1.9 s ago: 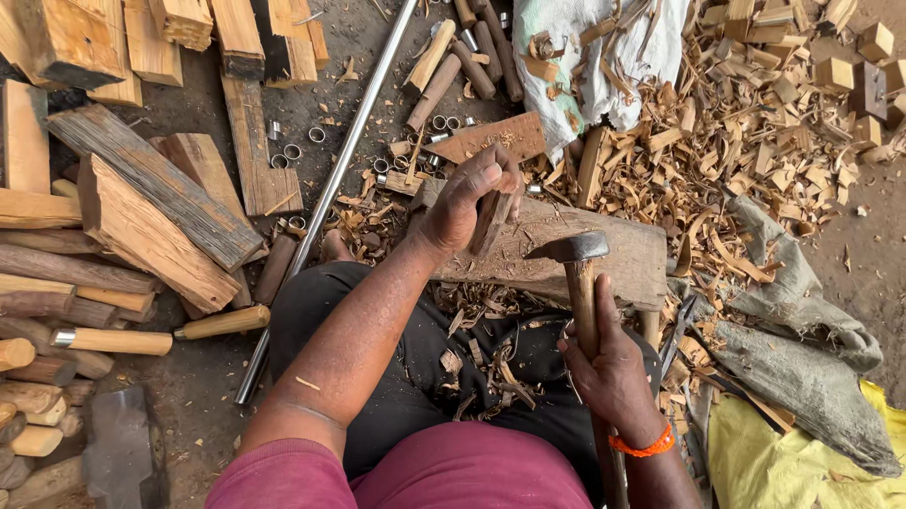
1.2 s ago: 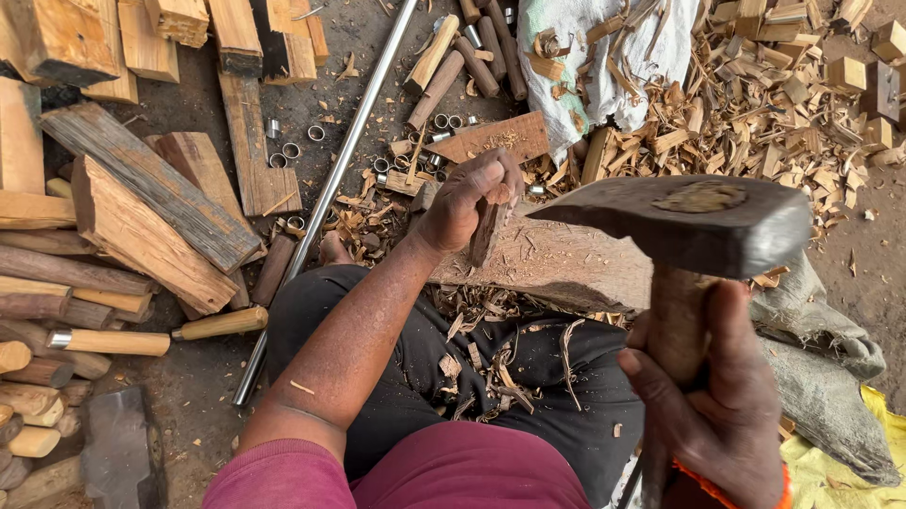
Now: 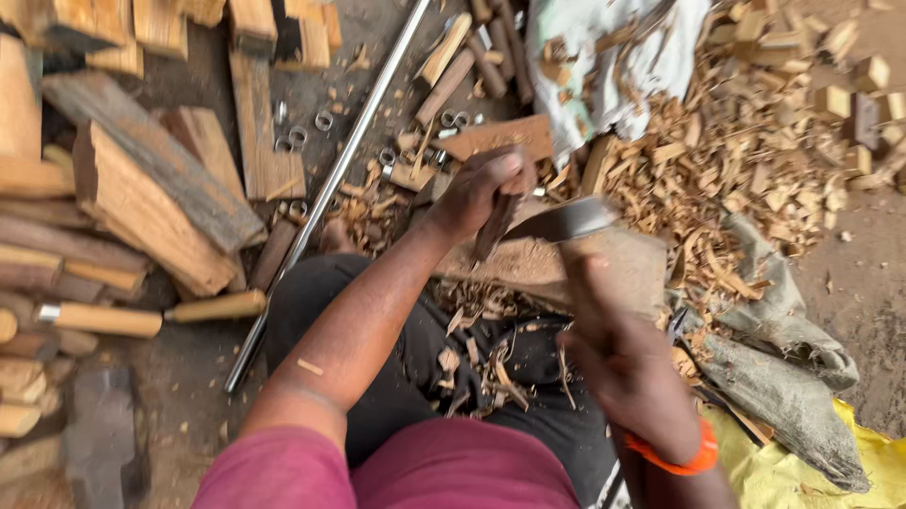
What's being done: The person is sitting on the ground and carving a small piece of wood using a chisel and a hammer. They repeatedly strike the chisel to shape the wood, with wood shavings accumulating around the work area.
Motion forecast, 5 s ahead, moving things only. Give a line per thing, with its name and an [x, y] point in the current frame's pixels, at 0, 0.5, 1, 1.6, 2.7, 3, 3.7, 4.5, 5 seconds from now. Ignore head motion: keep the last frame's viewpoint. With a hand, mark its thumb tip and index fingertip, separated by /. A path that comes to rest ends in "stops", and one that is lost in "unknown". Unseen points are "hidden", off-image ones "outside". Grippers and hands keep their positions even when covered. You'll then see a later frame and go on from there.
steel adze with wooden handle: [576, 254] [588, 251] [610, 255] [762, 262] [682, 278] [573, 264] [558, 282] [682, 285] [673, 282]
small brown wooden handle blank: [497, 221] [493, 223] [492, 222] [496, 219] [497, 222] [492, 212] [478, 210] [489, 224] [486, 223]
left hand: [511, 156]/[505, 184] [509, 157]/[515, 189] [512, 157]/[513, 190] [511, 161]/[507, 192] [515, 159]/[522, 191] [498, 133]/[506, 163] [479, 134]/[495, 172] [507, 175]/[508, 199] [509, 166]/[510, 194]
right hand: [565, 338]/[591, 251] [570, 334]/[607, 249] [582, 334]/[630, 248] [657, 336]/[778, 243] [612, 338]/[685, 251] [562, 338]/[586, 261] [541, 337]/[575, 273] [635, 371]/[726, 285] [620, 357]/[718, 250]

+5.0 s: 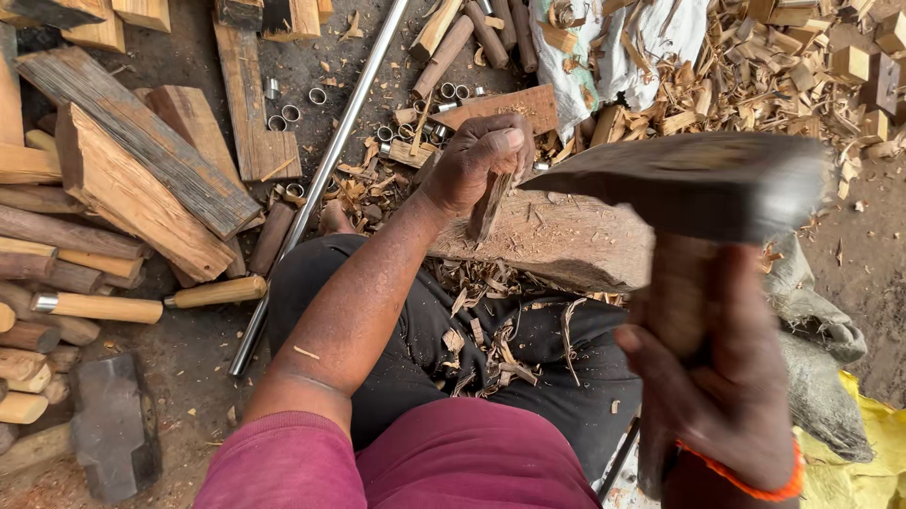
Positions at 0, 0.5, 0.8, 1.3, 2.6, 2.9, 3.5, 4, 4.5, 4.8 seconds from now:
steel adze with wooden handle: [687, 257] [703, 251] [531, 250] [555, 243] [529, 244] [530, 227] [598, 220] [571, 221] [542, 242] [670, 247]
small brown wooden handle blank: [490, 199] [490, 195] [488, 193] [487, 194] [464, 166] [479, 176] [488, 198] [487, 187] stops
left hand: [512, 138]/[514, 168] [513, 136]/[512, 165] [506, 127]/[510, 158] [503, 127]/[508, 156] [442, 66]/[462, 93] [482, 100]/[485, 135] [515, 129]/[512, 164] [502, 123]/[508, 154] [494, 118]/[490, 151] [498, 122]/[497, 153]
right hand: [628, 336]/[736, 222] [646, 341]/[770, 248] [538, 318]/[553, 233] [538, 319]/[562, 234] [530, 305]/[548, 239] [534, 305]/[549, 228] [570, 300]/[624, 187] [576, 296]/[603, 208] [558, 309]/[560, 232] [622, 329]/[731, 232]

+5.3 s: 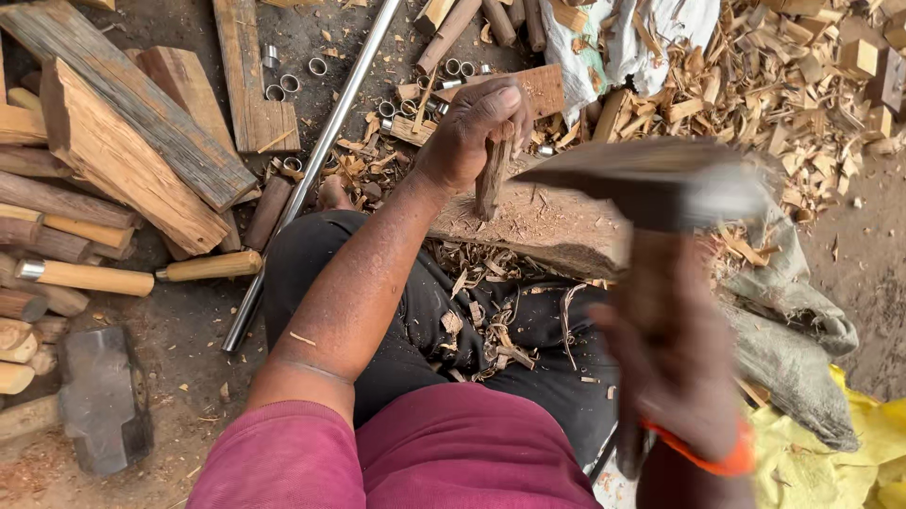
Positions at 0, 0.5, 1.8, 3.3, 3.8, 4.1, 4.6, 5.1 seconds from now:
steel adze with wooden handle: [658, 247] [623, 240] [662, 214] [545, 250] [692, 239] [557, 196] [561, 202] [542, 218]
left hand: [512, 97]/[507, 130] [503, 89]/[500, 123] [518, 120]/[515, 153] [504, 85]/[522, 120] [526, 129]/[512, 139] [516, 114]/[506, 131] [513, 118]/[504, 135] [501, 108]/[497, 128]
right hand: [599, 319]/[677, 229] [579, 311]/[631, 220] [615, 316]/[687, 222] [536, 309]/[565, 241] [632, 319]/[723, 208] [553, 282]/[587, 178] [552, 282]/[590, 182] [546, 285]/[578, 190]

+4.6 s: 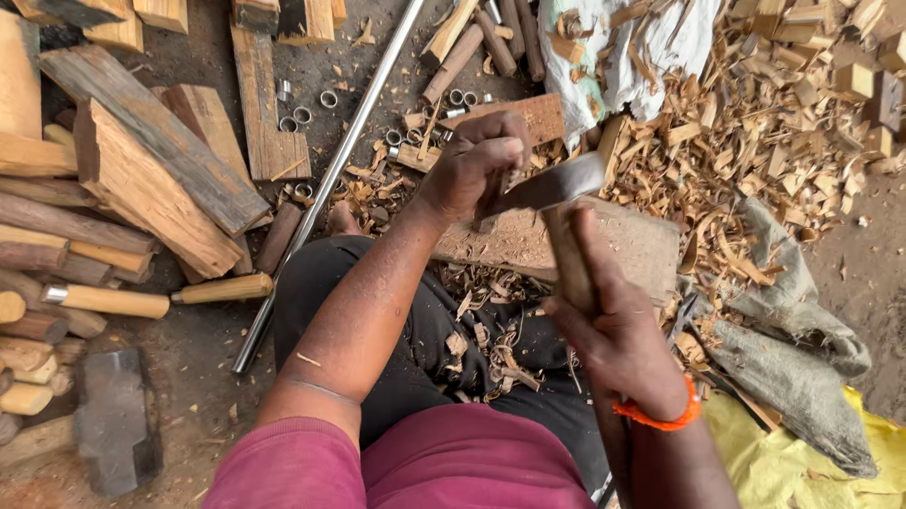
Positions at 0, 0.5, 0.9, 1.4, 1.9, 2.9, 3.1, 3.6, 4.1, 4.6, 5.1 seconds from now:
steel adze with wooden handle: [559, 226] [542, 241] [545, 230] [536, 239] [529, 246] [536, 252] [610, 252] [589, 272] [624, 264] stops
left hand: [512, 147]/[504, 163] [501, 138]/[497, 157] [494, 133]/[491, 150] [497, 134]/[490, 156] [490, 131]/[488, 152] [484, 129]/[489, 162] [479, 131]/[484, 164] [495, 144]/[498, 177] [497, 137]/[498, 160] [503, 141]/[499, 164] [490, 134]/[493, 165]
right hand: [553, 304]/[586, 207] [548, 306]/[577, 214] [544, 305]/[581, 209] [536, 309]/[566, 217] [530, 313]/[550, 227] [533, 310]/[558, 221] [588, 330]/[644, 235] [578, 346]/[619, 260] [595, 341]/[650, 251] [583, 337]/[636, 251] [594, 329]/[643, 245]

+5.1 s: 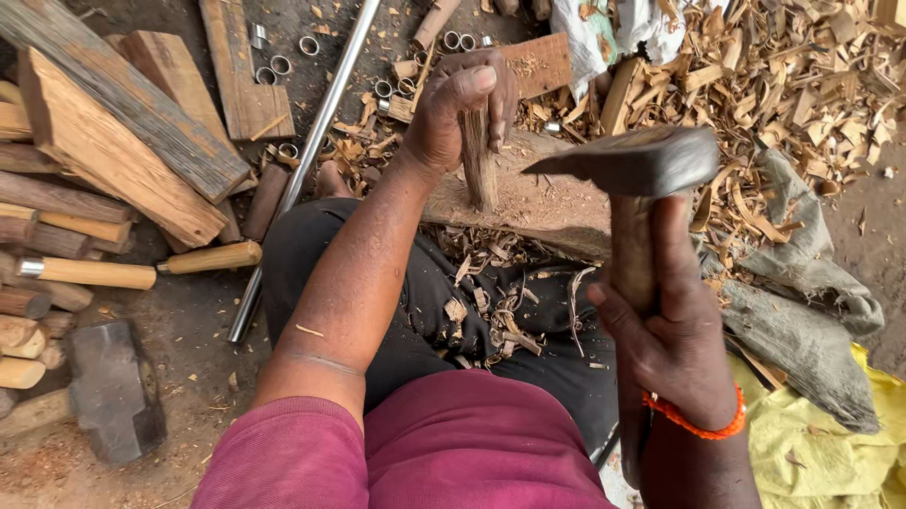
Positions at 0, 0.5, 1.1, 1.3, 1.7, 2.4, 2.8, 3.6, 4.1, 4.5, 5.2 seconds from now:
steel adze with wooden handle: [631, 218] [547, 220] [535, 213] [652, 214] [595, 203] [609, 220] [566, 186] [560, 148] [564, 130] [586, 136] [582, 221]
small brown wooden handle blank: [477, 153] [476, 132] [485, 148] [481, 146] [474, 140] [484, 138] [486, 145] [478, 138] [530, 138] [536, 130] [497, 132]
left hand: [486, 78]/[491, 115] [468, 35]/[487, 89] [503, 81]/[499, 110] [494, 79]/[488, 111] [483, 59]/[483, 97] [499, 73]/[492, 91] [497, 88]/[490, 101] [457, 104]/[464, 107] [567, 54]/[542, 69] outside/[595, 36] [512, 68]/[513, 105]
right hand: [598, 293]/[655, 203] [541, 288]/[572, 204] [534, 280]/[550, 184] [614, 300]/[677, 199] [573, 284]/[612, 195] [578, 287]/[629, 187] [561, 260]/[593, 181] [546, 228]/[584, 145] [543, 215]/[584, 122] [557, 226]/[614, 136] [555, 276]/[607, 200]

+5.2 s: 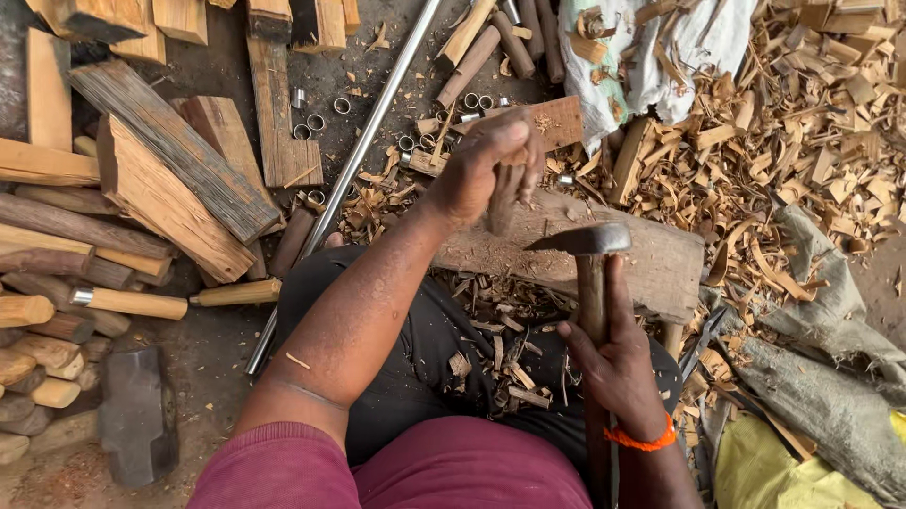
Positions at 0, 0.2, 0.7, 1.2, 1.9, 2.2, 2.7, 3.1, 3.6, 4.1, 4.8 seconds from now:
steel adze with wooden handle: [590, 273] [591, 276] [715, 310] [706, 296] [563, 256] [633, 284] [630, 280] [549, 269] [552, 267] [562, 248] [717, 301]
left hand: [520, 135]/[521, 166] [525, 132]/[527, 167] [539, 142]/[534, 170] [543, 137]/[532, 164] [541, 124]/[536, 152] [536, 122]/[535, 147] [532, 114]/[534, 142] [506, 92]/[514, 137] [486, 78]/[509, 123] [528, 136]/[530, 165] [533, 142]/[524, 166]
right hand: [562, 325]/[615, 254] [567, 331]/[621, 258] [648, 373]/[763, 270] [630, 339]/[731, 226] [555, 320]/[583, 233] [582, 331]/[635, 233] [586, 335]/[631, 250] [546, 323]/[571, 253] [542, 325]/[578, 249] [563, 327]/[595, 239] [619, 362]/[746, 246]

